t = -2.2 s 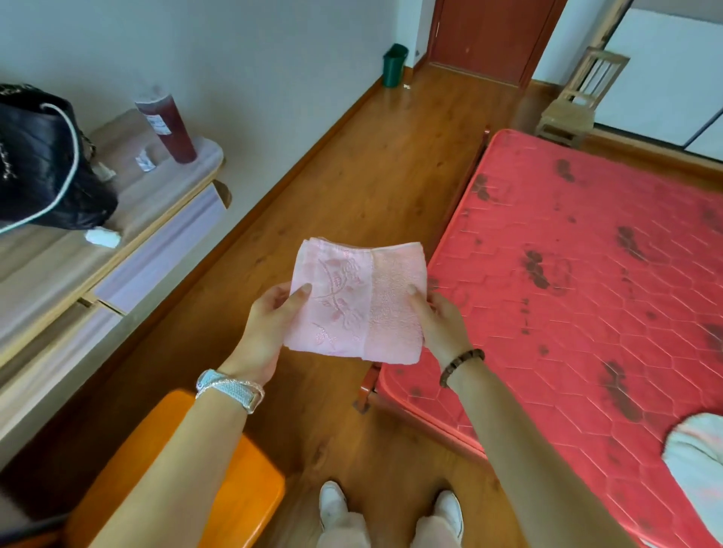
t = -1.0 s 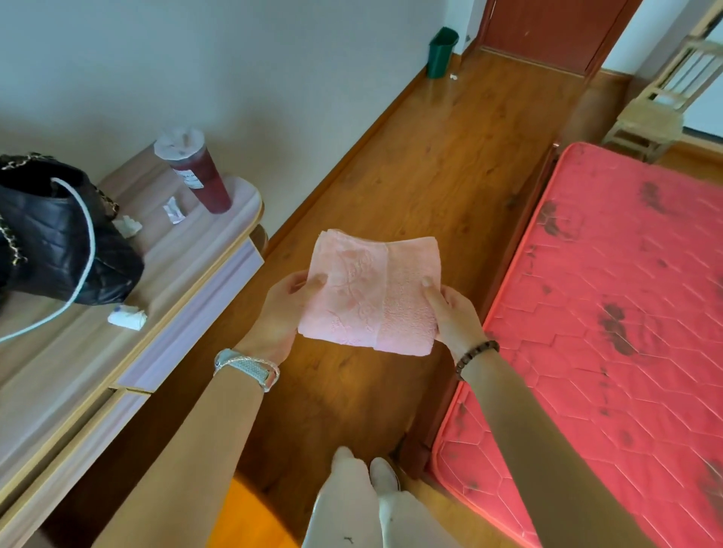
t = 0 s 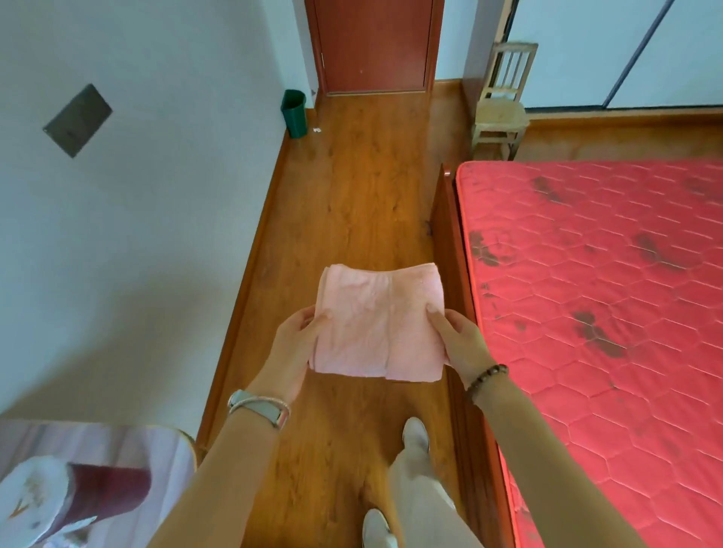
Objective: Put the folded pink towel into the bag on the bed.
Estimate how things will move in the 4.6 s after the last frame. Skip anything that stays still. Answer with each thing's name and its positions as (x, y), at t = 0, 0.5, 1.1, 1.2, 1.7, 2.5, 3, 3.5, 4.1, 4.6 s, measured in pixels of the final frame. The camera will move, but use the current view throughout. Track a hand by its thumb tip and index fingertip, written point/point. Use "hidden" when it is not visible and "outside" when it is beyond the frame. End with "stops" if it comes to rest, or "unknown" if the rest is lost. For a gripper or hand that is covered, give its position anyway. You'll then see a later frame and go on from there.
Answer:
folded pink towel: (378, 323) (409, 199) (409, 105) (402, 85) (395, 41) outside outside outside outside outside
left hand: (328, 310)/(325, 308) (363, 187)/(359, 192) (373, 95)/(370, 100) (367, 73)/(365, 79) (366, 26)/(365, 32) outside outside outside outside outside
right hand: (429, 305)/(421, 322) (452, 179)/(444, 198) (446, 84)/(439, 102) (438, 64)/(432, 84) (429, 25)/(423, 43) outside outside outside outside outside

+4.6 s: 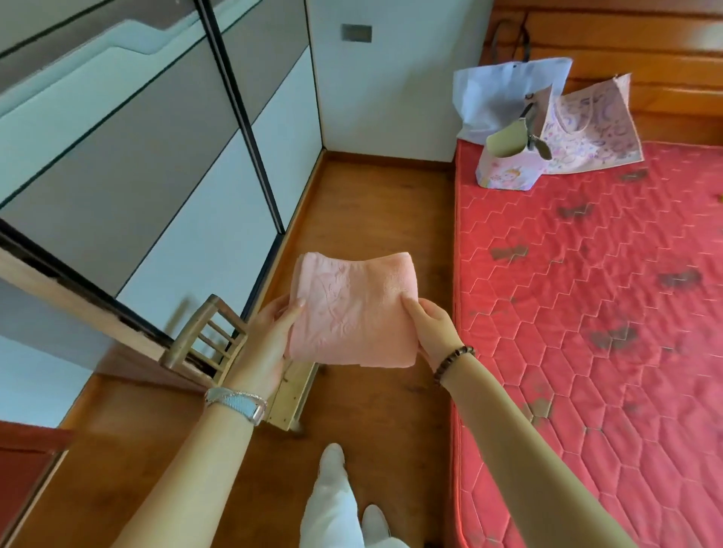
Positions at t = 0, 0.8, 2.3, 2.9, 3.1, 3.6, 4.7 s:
folded pink towel: (354, 311) (390, 185) (467, 108) (453, 84) (461, 84) (491, 77) (518, 74)
left hand: (308, 295)/(307, 294) (361, 163)/(359, 170) (449, 91)/(444, 98) (439, 68)/(437, 75) (446, 70)/(444, 78) (478, 64)/(476, 74) (526, 64)/(523, 77)
right hand: (401, 292)/(395, 316) (426, 175)/(420, 207) (497, 110)/(489, 118) (477, 87)/(472, 97) (486, 86)/(480, 96) (516, 77)/(508, 84) (553, 68)/(542, 78)

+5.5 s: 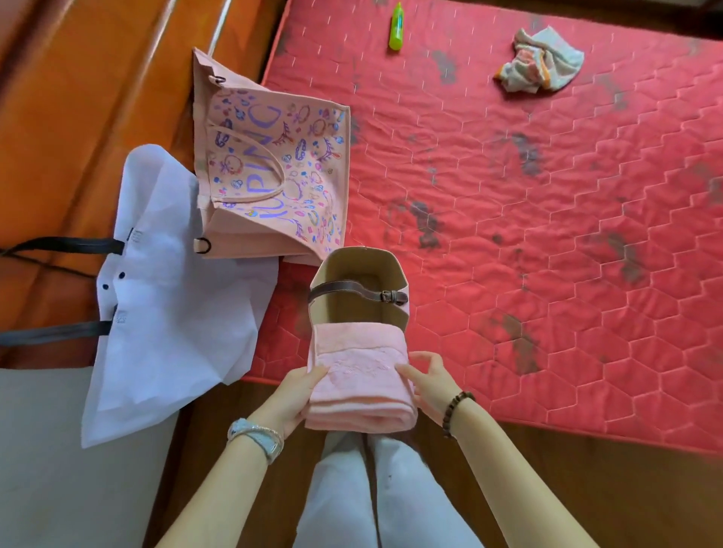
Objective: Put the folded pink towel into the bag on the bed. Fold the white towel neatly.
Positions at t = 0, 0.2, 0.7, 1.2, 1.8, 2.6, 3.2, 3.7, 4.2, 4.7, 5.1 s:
folded pink towel: (359, 376) (360, 362) (357, 325) (355, 311) (358, 313) (359, 321) (359, 321) (359, 321) (359, 321) (359, 321) hidden
left hand: (330, 366)/(340, 368) (331, 352)/(337, 350) (329, 330)/(337, 316) (333, 329)/(347, 301) (343, 325)/(347, 305) (339, 320)/(336, 308) (275, 299)/(287, 282) (340, 261)/(359, 244) (583, 339)/(605, 321) outside outside
right hand: (394, 364)/(408, 357) (397, 354)/(400, 349) (384, 328)/(380, 314) (378, 335)/(374, 307) (370, 331)/(372, 308) (390, 315)/(381, 314) (455, 280)/(423, 273) (573, 317)/(532, 293) outside outside outside

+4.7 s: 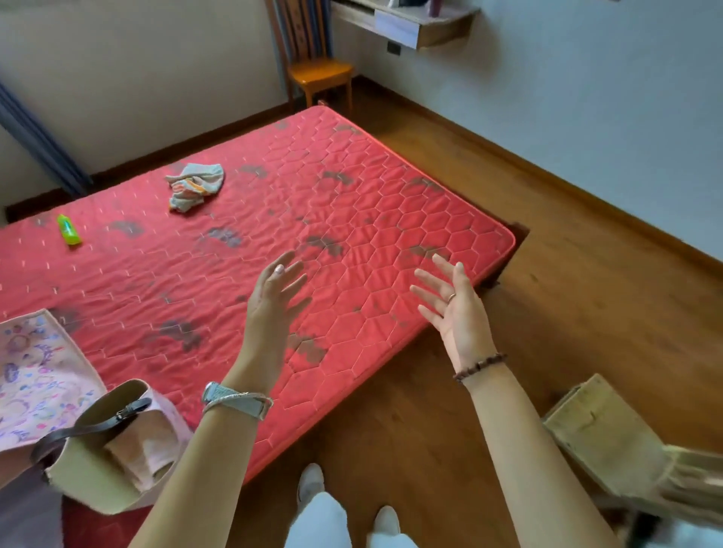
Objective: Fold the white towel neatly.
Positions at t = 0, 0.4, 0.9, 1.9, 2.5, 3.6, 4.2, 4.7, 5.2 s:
left hand: (282, 269)/(297, 253) (404, 207)/(417, 202) (494, 143)/(509, 141) (637, 102)/(650, 102) (658, 65)/(657, 70) (601, 25)/(601, 25) (567, 12)/(562, 13) (507, 1)/outside (469, 2)/(463, 5)
right hand: (457, 263)/(431, 256) (576, 242)/(545, 236) (642, 184)/(611, 184) outside outside (686, 17)/(664, 27) (625, 3)/(611, 9) outside outside

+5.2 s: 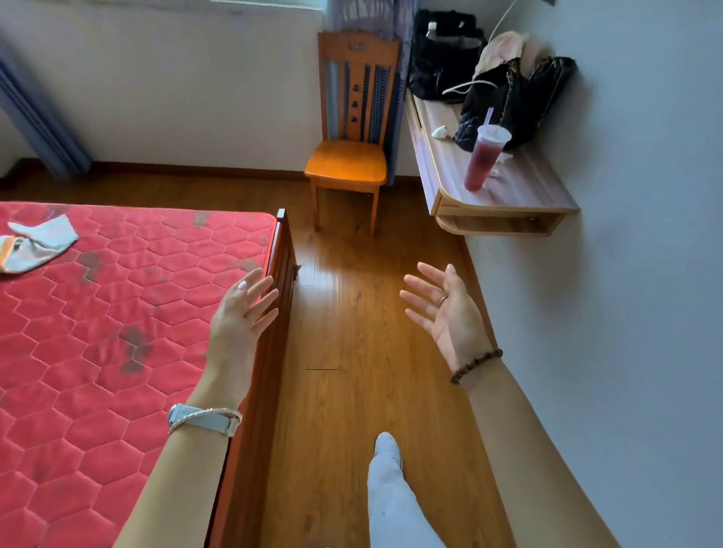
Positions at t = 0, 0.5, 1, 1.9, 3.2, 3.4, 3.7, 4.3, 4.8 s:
left hand: (242, 284)/(260, 271) (273, 200)/(283, 196) (247, 147)/(259, 143) (233, 76)/(240, 81) (179, 46)/(179, 47) (157, 43)/(155, 48) (129, 45)/(125, 50) (85, 51)/(76, 54) (4, 57)/outside
right hand: (445, 266)/(416, 265) (423, 165)/(400, 172) (374, 114)/(356, 121) (328, 58)/(316, 66) (242, 8)/(235, 18) (214, 10)/(206, 20) (171, 11)/(164, 22) (98, 13)/(93, 24) (19, 15)/(17, 26)

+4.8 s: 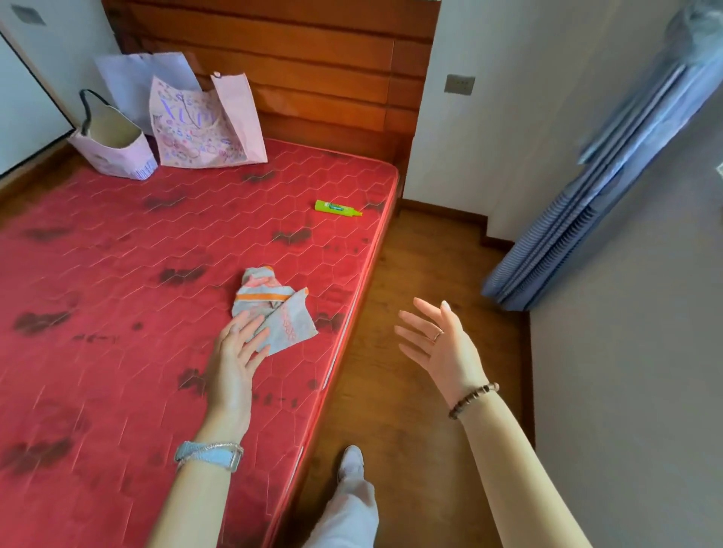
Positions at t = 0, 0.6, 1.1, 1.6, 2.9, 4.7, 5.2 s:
white towel with orange stripes: (272, 310) (272, 310) (272, 310) (272, 310) (256, 283) (195, 327) (198, 331)
left hand: (234, 324)/(257, 309) (197, 241)/(207, 225) (200, 229)/(202, 219) (235, 273)/(240, 265) (272, 262)/(265, 263) unknown
right hand: (438, 303)/(412, 303) (358, 187)/(339, 196) (293, 166)/(283, 176) (289, 220)/(288, 227) (269, 267)/(259, 261) (237, 292)/(236, 289) (224, 302)/(202, 291)

